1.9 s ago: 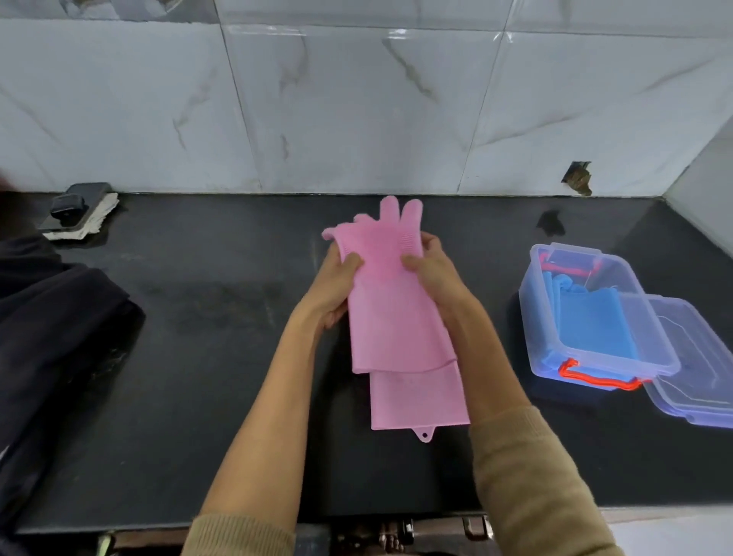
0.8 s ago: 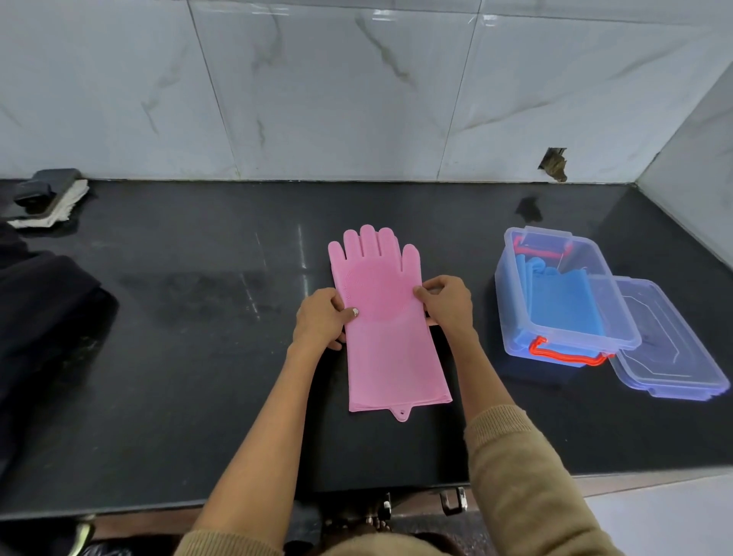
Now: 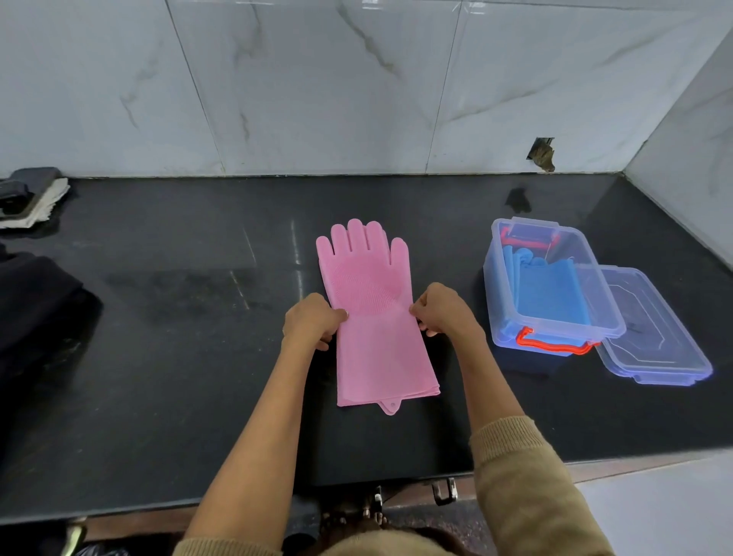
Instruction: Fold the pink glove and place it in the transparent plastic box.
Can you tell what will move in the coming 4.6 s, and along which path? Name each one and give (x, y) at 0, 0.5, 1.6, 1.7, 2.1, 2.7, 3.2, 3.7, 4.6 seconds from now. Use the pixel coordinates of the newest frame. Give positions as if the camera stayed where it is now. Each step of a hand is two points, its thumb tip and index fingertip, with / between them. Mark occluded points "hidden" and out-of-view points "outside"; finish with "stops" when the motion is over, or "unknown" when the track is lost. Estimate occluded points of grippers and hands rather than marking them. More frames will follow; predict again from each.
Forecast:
pink rubber gloves: (376, 316) (366, 319) (361, 258) (360, 260) (354, 264) (349, 264) (317, 293) (532, 241) (344, 244)
transparent plastic box with red latches: (550, 289) (550, 289) (550, 289) (550, 289) (550, 289) (550, 289) (550, 289) (550, 289) (346, 283)
left hand: (343, 312)/(334, 324) (330, 313)/(335, 318) (320, 260)/(315, 279) (319, 263)/(317, 281) (316, 266)/(316, 281) (319, 258)/(310, 271) (280, 274)/(277, 288) (494, 202)/(483, 218) (309, 226)/(282, 187)
right hand: (415, 307)/(416, 311) (412, 342)/(389, 329) (394, 246)/(389, 253) (396, 249)/(385, 244) (387, 247)/(390, 237) (375, 240)/(375, 259) (354, 266)/(360, 275) (593, 217)/(593, 228) (376, 210)/(381, 212)

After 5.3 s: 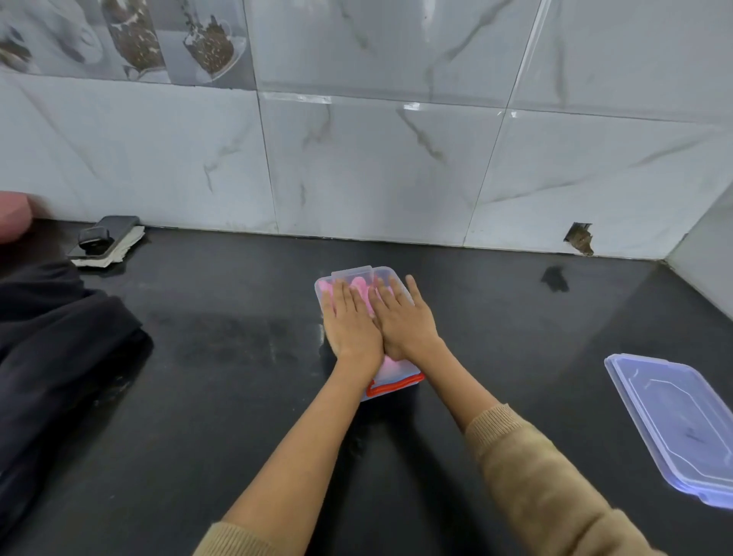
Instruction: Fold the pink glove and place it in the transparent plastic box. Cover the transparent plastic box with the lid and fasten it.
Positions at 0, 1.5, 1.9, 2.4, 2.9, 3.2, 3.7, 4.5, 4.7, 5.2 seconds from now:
pink rubber gloves: (362, 300) (403, 333) (444, 353) (366, 345) stops
transparent plastic box with red latches: (372, 338) (372, 338) (372, 338) (372, 338) (372, 338) (416, 351) (387, 361) (377, 371) (376, 368) (372, 360)
translucent plastic lid: (680, 426) (673, 422) (540, 361) (434, 332) (428, 334) (420, 336) (390, 345) (377, 354) (377, 353) (373, 349)
left hand: (369, 316)/(347, 280) (452, 330)/(446, 297) (439, 309)/(439, 290) (372, 318)/(385, 309) (359, 311)/(375, 320) (382, 312)/(388, 323) (358, 298)/(340, 307) (362, 269)/(347, 296) (369, 275)/(362, 289) (368, 279)/(357, 278)
right hand: (370, 319)/(370, 278) (613, 401)/(631, 403) (505, 323)/(511, 344) (383, 300)/(392, 305) (378, 307)/(379, 313) (454, 284)/(454, 286) (427, 305)/(431, 312) (394, 271)/(406, 303) (386, 271)/(388, 283) (385, 273)/(394, 280)

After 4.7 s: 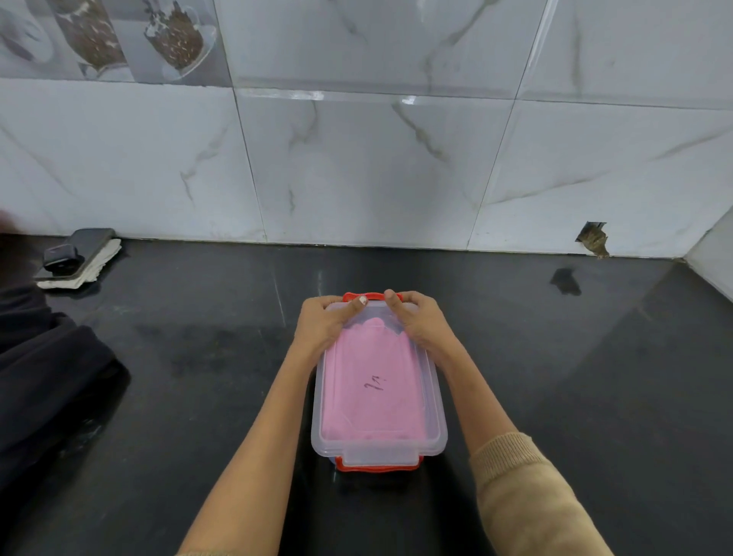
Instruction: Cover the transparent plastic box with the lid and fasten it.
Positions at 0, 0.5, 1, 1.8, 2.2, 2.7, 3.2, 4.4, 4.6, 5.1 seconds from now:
transparent plastic box with red latches: (377, 390) (373, 387) (370, 405) (371, 407) (372, 403) (371, 400) (366, 400) (393, 357) stops
translucent plastic lid: (377, 381) (373, 377) (371, 384) (371, 388) (372, 389) (372, 388) (368, 388) (393, 342) stops
left hand: (366, 295)/(359, 310) (365, 299)/(352, 299) (371, 409)/(362, 410) (372, 461)/(349, 419) (358, 444)/(352, 423) (355, 424)/(342, 430) (322, 288)/(305, 257) (275, 341)/(288, 323) (304, 345)/(348, 337) (304, 344)/(346, 338)
right hand: (385, 289)/(387, 301) (384, 291)/(394, 299) (384, 382)/(385, 378) (391, 454)/(404, 412) (409, 442)/(399, 423) (413, 425)/(406, 429) (375, 349)/(393, 326) (492, 317)/(468, 307) (469, 332)/(436, 321) (469, 337)/(436, 335)

